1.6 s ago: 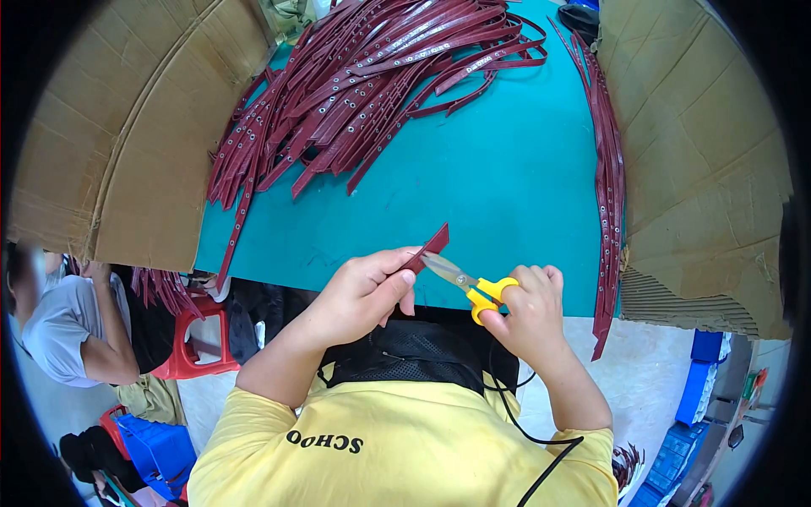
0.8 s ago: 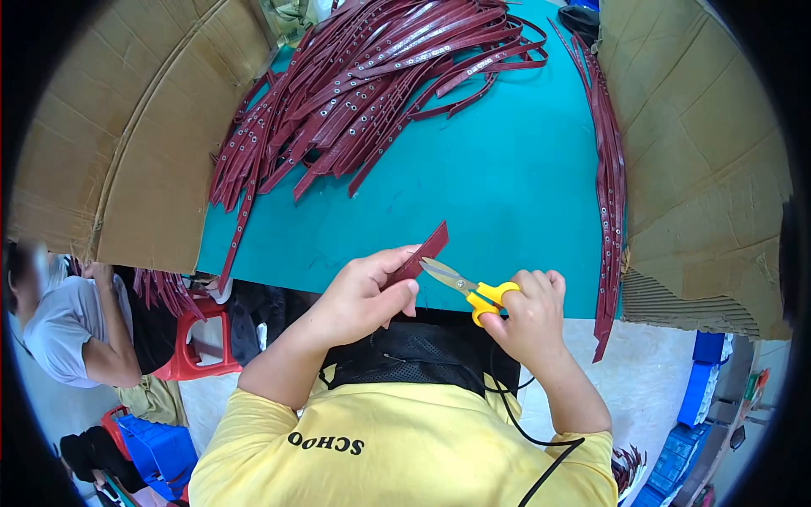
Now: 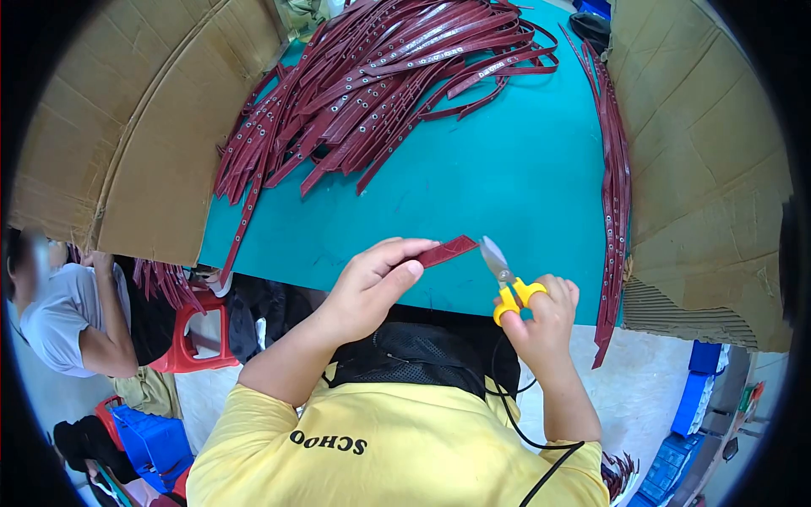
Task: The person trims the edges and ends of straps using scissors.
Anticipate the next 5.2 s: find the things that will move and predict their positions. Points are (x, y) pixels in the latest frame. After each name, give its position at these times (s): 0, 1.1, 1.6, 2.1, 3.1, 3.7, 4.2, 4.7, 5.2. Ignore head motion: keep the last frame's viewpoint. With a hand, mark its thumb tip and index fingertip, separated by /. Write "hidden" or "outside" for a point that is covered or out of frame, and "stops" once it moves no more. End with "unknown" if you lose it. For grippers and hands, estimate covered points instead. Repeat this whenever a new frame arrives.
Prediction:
yellow-handled scissors: (507, 279) (486, 278) (481, 272) (479, 276) (477, 278) stops
burgundy leather strap with eyelets: (433, 257) (434, 238) (433, 229) (431, 232) (420, 246) (422, 247) (423, 246) (423, 244) (430, 246)
left hand: (419, 263)/(436, 246) (424, 255)/(427, 238) (426, 246)/(424, 238) (425, 249)/(419, 245) (422, 259)/(426, 233) (414, 258)/(421, 235) (427, 263)/(426, 230) (424, 261)/(425, 228) (433, 261)/(434, 230)
right hand: (506, 310)/(523, 307) (496, 306)/(517, 303) (492, 305)/(513, 300) (489, 309)/(509, 308) stops

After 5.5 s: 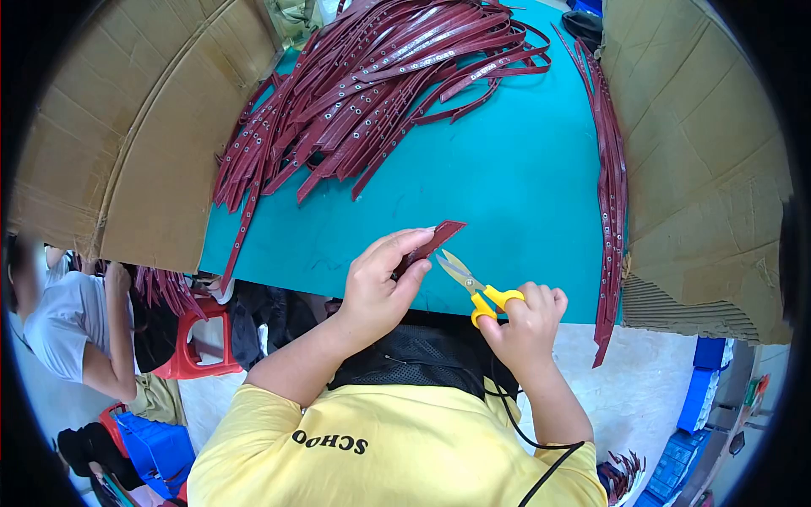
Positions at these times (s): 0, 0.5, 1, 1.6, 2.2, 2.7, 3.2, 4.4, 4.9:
yellow-handled scissors: (474, 286) (471, 288) (472, 288) (473, 289) (473, 289) (475, 292) (483, 287) (634, 277) (647, 292)
burgundy leather strap with eyelets: (424, 248) (426, 249) (428, 252) (429, 253) (427, 252) (426, 254) (426, 253) (438, 305) (431, 305)
left hand: (427, 264)/(429, 234) (429, 266)/(431, 235) (429, 269)/(433, 234) (429, 266)/(429, 241) (430, 267)/(426, 230) (428, 269)/(425, 236) (429, 265)/(424, 233) (251, 243)/(380, 193) unknown
right hand: (486, 317)/(507, 312) (484, 318)/(505, 314) (485, 317)/(506, 312) (488, 318)/(508, 313) (486, 318)/(507, 315) (485, 318)/(504, 316) (492, 310)/(508, 312) (593, 279)/(591, 289) (616, 291)/(609, 298)

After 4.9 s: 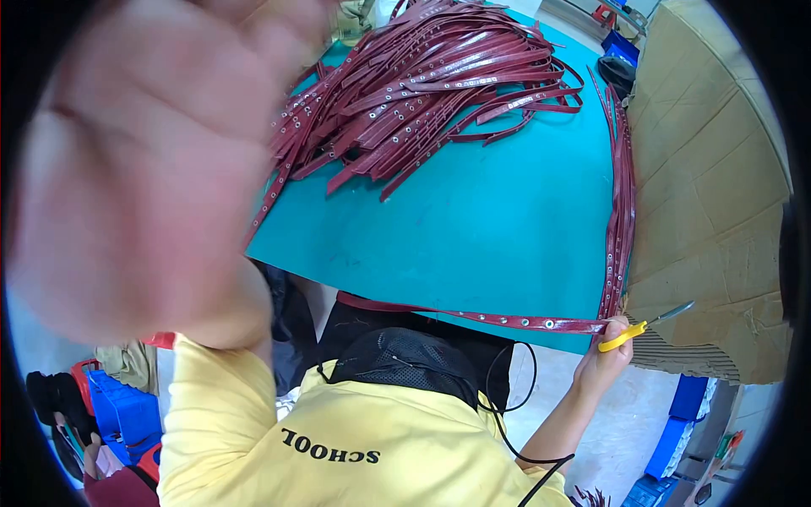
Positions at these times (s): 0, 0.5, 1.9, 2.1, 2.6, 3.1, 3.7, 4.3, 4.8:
yellow-handled scissors: (642, 327) (651, 319) (564, 250) (562, 251) (552, 261) (519, 261) (533, 265) (562, 268) (546, 268)
burgundy leather strap with eyelets: (444, 313) (445, 311) (459, 280) (457, 279) (462, 288) (455, 293) (427, 298) (461, 288) (470, 292)
right hand: (616, 323)/(607, 329) (621, 312)/(613, 323) (528, 258)/(523, 266) (526, 261)/(520, 268) (509, 271)/(506, 275) (477, 279)/(477, 283) (490, 277)/(490, 284) (528, 273)/(518, 264) (505, 277)/(503, 288)

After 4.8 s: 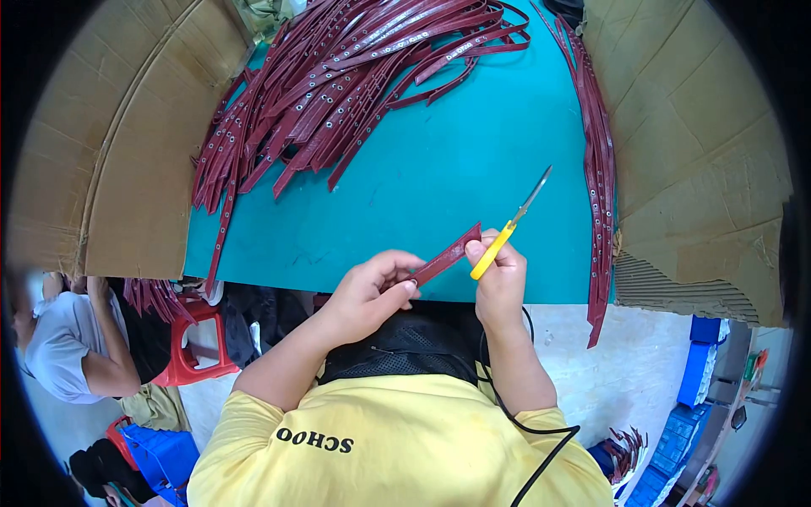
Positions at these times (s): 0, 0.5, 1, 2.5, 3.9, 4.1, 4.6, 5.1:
yellow-handled scissors: (512, 224) (474, 257) (471, 299) (472, 280) (475, 276) (469, 277) stops
burgundy leather strap with eyelets: (431, 269) (406, 237) (402, 241) (410, 260) (408, 253) stops
left hand: (414, 285)/(424, 271) (397, 252)/(406, 219) (399, 255)/(406, 221) (409, 273)/(414, 249) stops
right hand: (466, 245)/(468, 256) (474, 291)/(470, 284) (464, 328)/(486, 320) (485, 308)/(506, 299) (485, 306)/(507, 301) (481, 305)/(504, 298) stops

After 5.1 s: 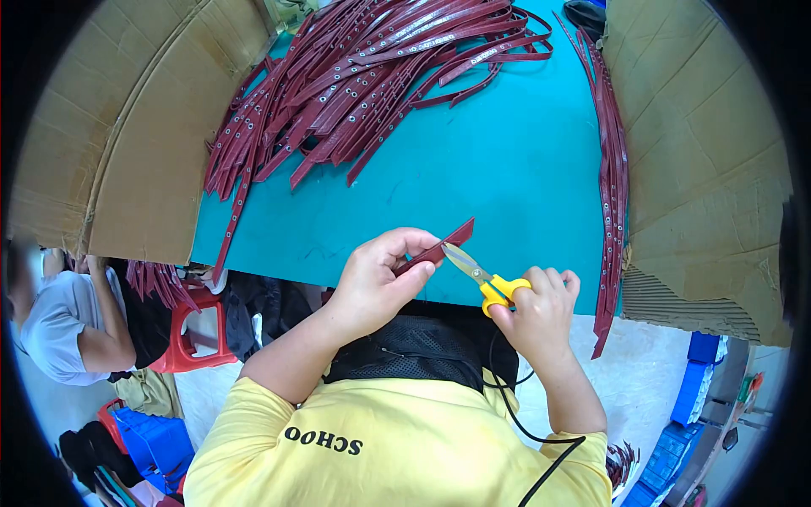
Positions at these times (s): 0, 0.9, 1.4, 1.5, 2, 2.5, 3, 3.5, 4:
yellow-handled scissors: (485, 279) (488, 280) (486, 279) (485, 279) (486, 279) (511, 268) (526, 226) (604, 226) (637, 237)
burgundy leather strap with eyelets: (432, 253) (433, 257) (431, 252) (431, 252) (433, 256) (432, 251) (450, 259) (488, 263) (490, 265)
left hand: (430, 268)/(436, 244) (430, 270)/(437, 245) (432, 265)/(436, 240) (432, 265)/(436, 240) (434, 268)/(438, 249) (431, 265)/(436, 245) (442, 272)/(449, 256) (436, 284)/(440, 281) (408, 294)/(413, 290)
right hand: (495, 309)/(516, 302) (498, 308)/(518, 304) (495, 309)/(516, 307) (493, 309)/(516, 306) (496, 306)/(517, 302) (499, 292)/(513, 294) (481, 258)/(482, 264) (560, 234)/(562, 250) (608, 230)/(610, 241)

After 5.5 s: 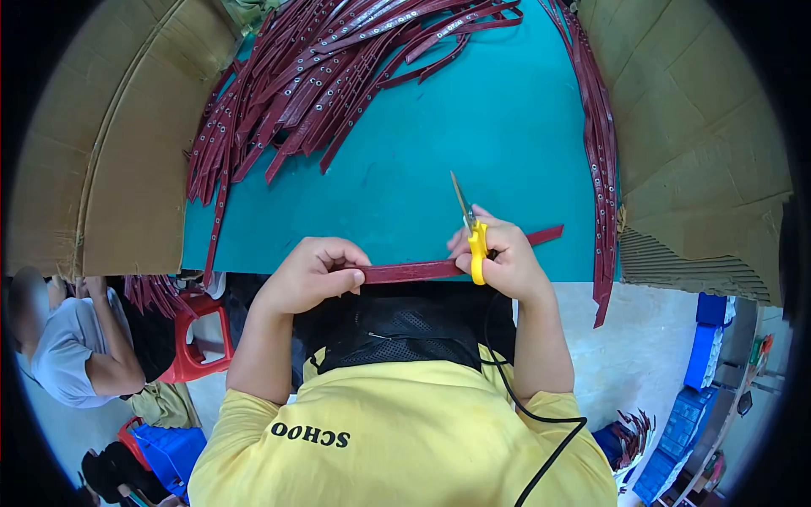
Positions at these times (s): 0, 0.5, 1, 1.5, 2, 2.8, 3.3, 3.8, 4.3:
yellow-handled scissors: (473, 228) (479, 236) (505, 241) (618, 227) (546, 217) (478, 228) (467, 231) (468, 234) (483, 231)
burgundy leather strap with eyelets: (405, 271) (404, 275) (404, 273) (383, 253) (382, 210) (352, 207) (352, 203) (351, 200) (287, 213)
left hand: (360, 275)/(367, 272) (362, 278)/(367, 273) (358, 280)/(366, 273) (293, 266)/(302, 244) (355, 236)/(356, 208) (406, 265)/(420, 256) (403, 265)/(419, 256) (404, 267)/(422, 256) (378, 237)/(387, 221)
right hand: (462, 265)/(461, 259) (465, 268)/(468, 268) (487, 265)/(488, 261) (581, 246)/(582, 244) (507, 240)/(505, 237) (438, 262)/(436, 256) (428, 268)/(430, 262) (429, 269)/(430, 263) (453, 273)/(456, 268)

